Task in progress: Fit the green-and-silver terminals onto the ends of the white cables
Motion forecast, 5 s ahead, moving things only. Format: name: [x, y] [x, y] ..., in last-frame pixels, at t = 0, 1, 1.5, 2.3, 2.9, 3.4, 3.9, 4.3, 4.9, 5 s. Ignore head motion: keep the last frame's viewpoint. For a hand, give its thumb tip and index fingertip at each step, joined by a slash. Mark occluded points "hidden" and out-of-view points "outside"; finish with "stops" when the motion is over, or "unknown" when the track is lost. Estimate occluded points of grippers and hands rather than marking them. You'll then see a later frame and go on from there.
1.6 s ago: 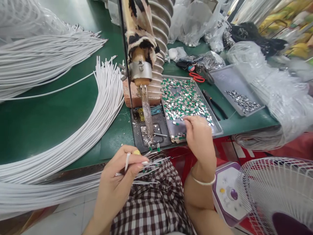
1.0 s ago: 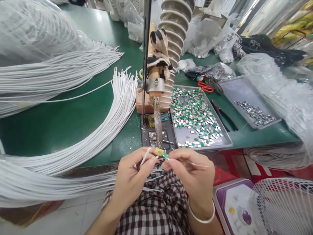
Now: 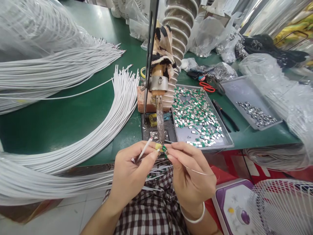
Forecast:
green-and-silver terminal: [165, 150] [164, 148] [166, 152] [164, 148] [166, 150] [161, 148] [160, 145] [160, 147] [166, 154] [166, 154]
white cable: [158, 151] [158, 149] [158, 152] [158, 150] [162, 158] [160, 155] [159, 150] [158, 155] hidden hidden
white cable: [144, 149] [144, 147] [144, 150] [144, 148] [151, 154] [146, 149] [144, 146] [143, 149] [169, 172] [167, 173]
thin solder wire: [197, 172] [194, 168] [200, 169] [194, 171] [193, 160] [195, 160] [195, 170] [193, 169] [210, 183] [208, 183]
left hand: [154, 150]/[159, 160] [153, 148]/[159, 159] [154, 152]/[159, 161] [153, 150]/[159, 160] [159, 157]/[162, 166] [156, 153]/[157, 165] [156, 148]/[159, 159] [155, 153]/[156, 165] [163, 178]/[168, 177] [164, 179]/[166, 175]
right hand: [173, 154]/[166, 151] [169, 153]/[166, 154] [178, 155]/[169, 157] [173, 153]/[167, 150] [170, 150]/[165, 156] [176, 152]/[167, 148] [172, 153]/[167, 149] [172, 158]/[168, 153] [173, 170]/[170, 169] [170, 171]/[168, 171]

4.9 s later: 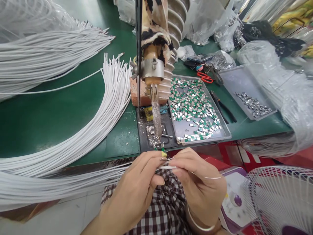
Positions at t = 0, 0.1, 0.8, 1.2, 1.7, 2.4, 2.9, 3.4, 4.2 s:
green-and-silver terminal: hidden hidden hidden hidden [191, 121] [163, 147] [165, 153] [156, 164] [156, 162]
white cable: [167, 168] [166, 169] [163, 166] [160, 163] [161, 163] [157, 150] [157, 153] [148, 164] [148, 162]
thin solder wire: [211, 178] [209, 178] [200, 169] [202, 155] [201, 164] [198, 178] [198, 177] [181, 145] [188, 151]
left hand: [161, 174]/[166, 172] [162, 176]/[164, 171] [157, 161]/[159, 173] [152, 158]/[158, 167] [157, 160]/[164, 164] [156, 149]/[160, 157] [153, 153]/[157, 162] [144, 163]/[147, 172] [146, 160]/[148, 170]
right hand: [171, 165]/[168, 166] [168, 166]/[166, 168] [166, 165]/[160, 165] [178, 146]/[173, 156] [192, 123]/[187, 123] [165, 147]/[169, 150] [171, 147]/[176, 154] [164, 131]/[161, 134] [164, 132]/[162, 135]

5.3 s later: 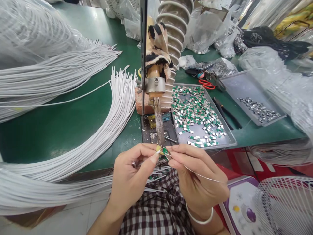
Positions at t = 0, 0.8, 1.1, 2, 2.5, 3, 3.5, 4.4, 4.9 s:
green-and-silver terminal: [166, 152] [164, 152] [163, 149] [160, 147] [159, 146] [162, 151] [165, 157] stops
white cable: [158, 153] [160, 155] [158, 153] [158, 155] [157, 154] [160, 159] hidden hidden hidden
white cable: hidden hidden hidden hidden hidden [144, 165] [150, 167] [162, 172] [161, 172]
thin solder wire: [201, 175] [199, 165] [198, 176] [202, 167] [198, 174] [190, 164] [186, 198] [194, 174] [195, 161]
left hand: [155, 153]/[159, 162] [158, 154]/[160, 166] [155, 152]/[158, 163] [156, 153]/[158, 163] [156, 153]/[157, 163] [158, 158]/[161, 168] [151, 187]/[158, 156] [156, 168]/[158, 186] [153, 166]/[158, 174]
right hand: [172, 158]/[170, 155] [176, 154]/[167, 152] [172, 157]/[168, 152] [181, 156]/[172, 149] [174, 158]/[170, 152] [177, 155]/[168, 147] [151, 189]/[151, 192] [165, 169]/[160, 173] [175, 156]/[172, 167]

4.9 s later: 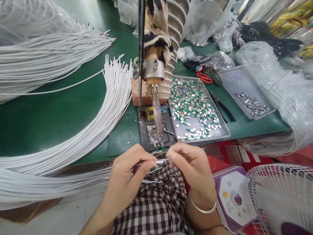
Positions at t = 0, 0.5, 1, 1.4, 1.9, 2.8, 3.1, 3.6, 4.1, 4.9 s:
green-and-silver terminal: hidden [185, 123] [163, 146] [164, 146] [162, 141] [159, 141] [157, 137] [157, 140] [162, 148] hidden
white cable: [159, 162] [151, 154] [158, 148] [157, 145] [156, 142] [157, 148] [156, 143] [156, 146] hidden hidden
thin solder wire: [192, 151] [206, 126] [191, 169] [197, 161] [194, 171] [197, 155] [195, 164] [194, 163] [214, 151] hidden
left hand: [151, 156]/[156, 165] [148, 153]/[154, 155] [155, 148]/[159, 157] [153, 146]/[157, 154] [153, 142]/[158, 149] [157, 147]/[158, 157] [156, 143]/[155, 152] [156, 146]/[154, 154] [146, 169]/[140, 168] [86, 135]/[83, 134]
right hand: [172, 147]/[170, 158] [187, 122]/[183, 127] [166, 146]/[162, 145] [182, 145]/[178, 135] [168, 146]/[164, 142] [176, 144]/[170, 137] [172, 144]/[165, 140] [171, 148]/[165, 143] [219, 149]/[204, 141] [187, 157]/[179, 162]

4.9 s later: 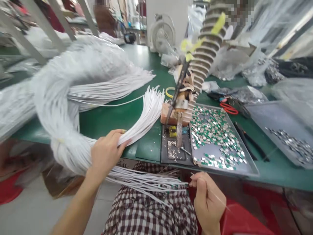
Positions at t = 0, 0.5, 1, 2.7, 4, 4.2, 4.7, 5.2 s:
bunch of white cables: [122, 139] [111, 127] [106, 133] hidden [153, 174] [154, 174] [151, 177] [149, 169]
thin solder wire: hidden hidden hidden [199, 216] [206, 187] [206, 186] [211, 177] [214, 172]
left hand: [126, 137]/[123, 136] [122, 126]/[122, 128] [118, 142]/[115, 141] unknown

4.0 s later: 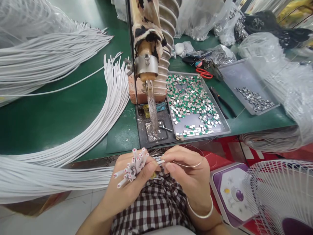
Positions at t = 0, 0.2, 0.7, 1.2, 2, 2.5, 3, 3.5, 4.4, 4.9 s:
green-and-silver terminal: hidden hidden hidden hidden [177, 132] [160, 140] [161, 144] [162, 140] [161, 142] [156, 136]
bunch of white cables: [131, 170] [132, 169] [129, 175] [125, 166] [128, 155] [134, 148] [137, 150] [136, 144] [141, 146] [136, 142]
thin solder wire: [192, 166] [192, 165] [196, 152] [199, 145] [202, 135] [189, 161] [192, 157] [197, 159] stops
left hand: [155, 160]/[157, 175] [155, 159]/[157, 176] [154, 159]/[161, 163] [149, 155]/[159, 157] [146, 148]/[148, 160] [149, 144]/[150, 162] [151, 145]/[158, 149] [151, 140]/[154, 147] [153, 143]/[156, 149] [152, 140]/[149, 152]
right hand: [165, 161]/[159, 161] [164, 160]/[159, 162] [175, 143]/[172, 154] [189, 107]/[185, 100] [180, 129]/[177, 129] [162, 143]/[159, 139] [168, 145]/[161, 141] [171, 141]/[168, 138] [169, 140]/[163, 147] [178, 143]/[170, 137]

